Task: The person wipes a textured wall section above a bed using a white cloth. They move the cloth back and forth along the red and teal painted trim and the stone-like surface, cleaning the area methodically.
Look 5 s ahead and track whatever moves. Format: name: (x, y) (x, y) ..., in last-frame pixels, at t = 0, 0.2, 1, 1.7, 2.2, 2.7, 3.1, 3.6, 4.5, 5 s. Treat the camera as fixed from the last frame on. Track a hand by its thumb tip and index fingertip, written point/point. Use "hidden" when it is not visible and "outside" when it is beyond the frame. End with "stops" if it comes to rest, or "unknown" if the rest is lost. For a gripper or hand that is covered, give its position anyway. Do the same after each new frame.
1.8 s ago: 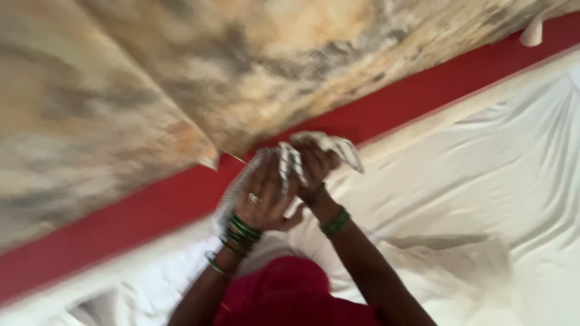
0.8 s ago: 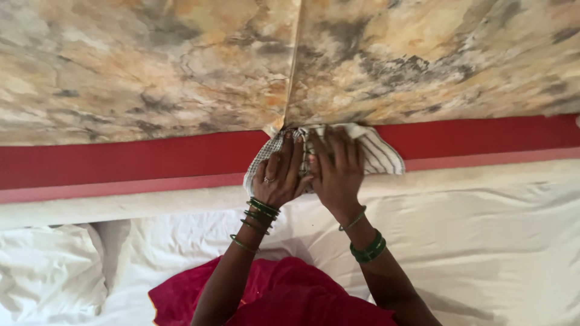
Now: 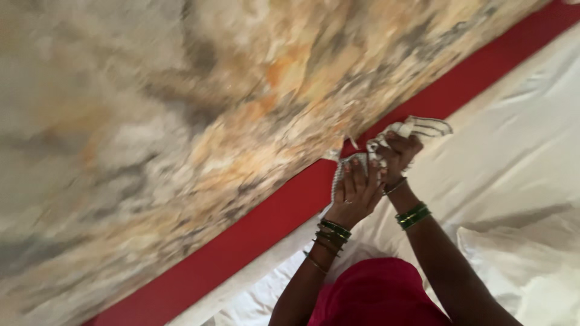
white cloth with dark stripes and checks: (376, 151) (376, 149) (405, 140) (396, 165) (397, 171) (394, 162) (431, 158) (403, 164) (395, 168) (401, 168)
left hand: (383, 183)/(372, 161) (378, 180)/(376, 162) (410, 169)/(383, 151) (401, 187)/(384, 170) (381, 187)/(381, 171) (375, 188)/(374, 180) (430, 180)/(425, 162) (409, 178)/(406, 163) (373, 179)/(353, 171) (382, 177)/(354, 173)
right hand: (370, 155)/(375, 149) (366, 149)/(371, 146) (420, 134)/(404, 120) (412, 156)/(398, 141) (405, 166)/(395, 151) (409, 178)/(391, 160) (432, 154)/(429, 137) (400, 150)/(391, 145) (397, 165)/(392, 144) (406, 158)/(399, 144)

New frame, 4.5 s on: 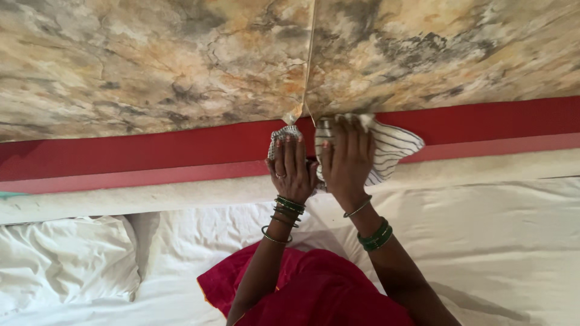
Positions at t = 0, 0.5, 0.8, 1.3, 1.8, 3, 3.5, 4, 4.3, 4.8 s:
white cloth with dark stripes and checks: (331, 152) (334, 152) (330, 144) (331, 145) (324, 142) (352, 153) (343, 161) (317, 160) (348, 142) (386, 141)
left hand: (312, 159)/(297, 138) (317, 157)/(291, 135) (316, 149)/(305, 119) (323, 147)/(305, 115) (331, 153)/(304, 116) (359, 180)/(356, 153) (337, 176)/(332, 165) (310, 175)/(308, 161) (341, 163)/(337, 141) (378, 158)/(378, 133)
right hand: (327, 141)/(334, 119) (339, 140)/(340, 123) (317, 142)/(317, 126) (314, 148)/(310, 126) (317, 143)/(313, 123) (366, 161)/(363, 136) (346, 161)/(363, 144) (313, 168)/(322, 153) (349, 141)/(352, 125) (394, 135)/(393, 122)

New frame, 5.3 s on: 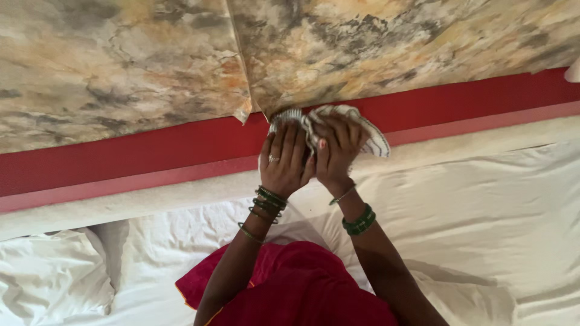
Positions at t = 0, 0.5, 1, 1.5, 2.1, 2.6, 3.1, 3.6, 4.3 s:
white cloth with dark stripes and checks: (315, 133) (342, 160) (312, 155) (332, 167) (343, 162) (384, 116) (383, 127) (376, 120) (342, 96)
left hand: (312, 153)/(299, 128) (304, 177)/(314, 165) (297, 173)/(300, 162) (327, 181)/(330, 162) (324, 171)/(325, 157) (397, 145)/(401, 108) (360, 153)/(362, 118) (329, 135)/(345, 117) (326, 121)/(328, 95)
right hand: (321, 138)/(316, 124) (357, 143)/(359, 123) (311, 165)/(311, 149) (312, 172)/(311, 158) (340, 147)/(342, 135) (387, 111)/(392, 102) (390, 110)/(393, 100) (387, 109)/(392, 93) (332, 109)/(344, 98)

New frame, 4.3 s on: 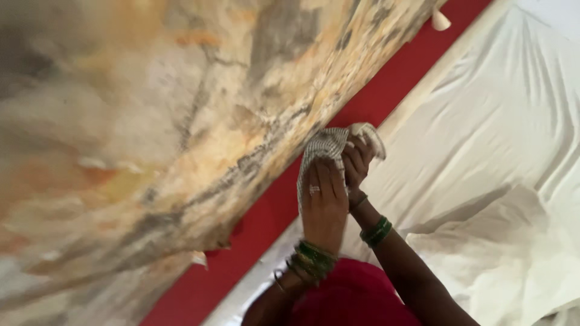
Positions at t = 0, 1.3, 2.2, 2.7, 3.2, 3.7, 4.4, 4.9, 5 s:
white cloth with dark stripes and checks: (335, 149) (341, 152) (344, 165) (355, 163) (348, 164) (348, 171) (355, 163) (348, 146) (345, 147)
left hand: (337, 180)/(327, 159) (337, 178)/(358, 144) (332, 192)/(339, 155) (337, 187)/(340, 153) (339, 196)/(351, 160) (335, 197)/(358, 159) (335, 189)/(339, 158) (335, 173)/(336, 141) (333, 175)/(334, 141)
right hand: (331, 163)/(334, 147) (313, 161)/(317, 141) (323, 172)/(327, 154) (348, 143)/(351, 123) (320, 164)/(320, 145) (299, 199)/(301, 178) (346, 150)/(346, 134) (342, 132)/(343, 115) (340, 131)/(342, 114)

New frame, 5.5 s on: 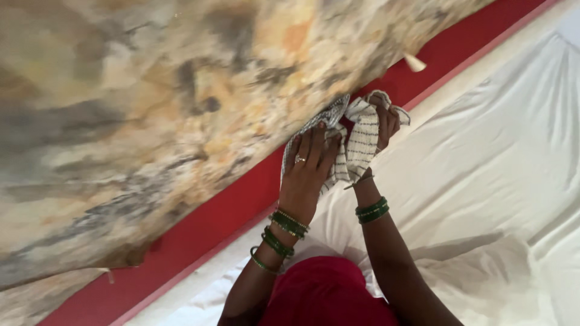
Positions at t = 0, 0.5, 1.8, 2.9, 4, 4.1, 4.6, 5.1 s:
white cloth with dark stripes and checks: (344, 140) (324, 154) (333, 155) (339, 159) (265, 209) (252, 215) (246, 186) (270, 233)
left hand: (321, 166)/(334, 134) (309, 185)/(316, 149) (318, 174)/(341, 140) (324, 179)/(339, 152) (250, 235)/(252, 225) (240, 240)/(240, 231) (246, 206)/(227, 183) (264, 251)/(264, 236)
right hand: (355, 117)/(369, 103) (320, 142)/(331, 131) (305, 178)/(314, 154) (329, 150)/(347, 137) (258, 203)/(289, 183) (242, 211)/(269, 192) (239, 180)/(259, 158) (269, 221)/(277, 204)

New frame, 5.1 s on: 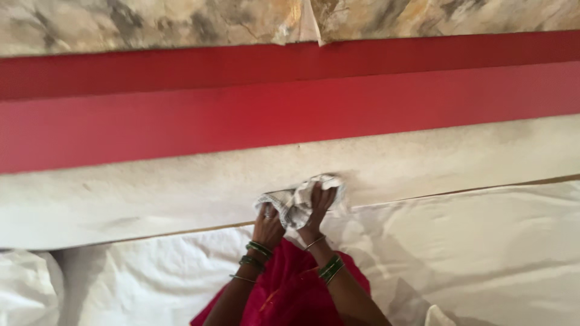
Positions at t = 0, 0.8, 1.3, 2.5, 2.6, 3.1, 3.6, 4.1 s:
white cloth with dark stripes and checks: (299, 203) (264, 123) (257, 178) (281, 207) (279, 218) (254, 218) (175, 151) (171, 156)
left hand: (284, 219)/(291, 204) (267, 154)/(255, 127) (248, 197)/(249, 180) (271, 206)/(278, 189) (275, 219)/(281, 205) (246, 223)/(233, 203) (175, 148)/(143, 118) (164, 167)/(167, 157)
right hand: (303, 190)/(320, 176) (257, 142)/(260, 95) (252, 189)/(263, 158) (278, 191)/(303, 180) (282, 201)/(306, 190) (252, 215)/(272, 194) (176, 147)/(177, 108) (170, 159)/(161, 122)

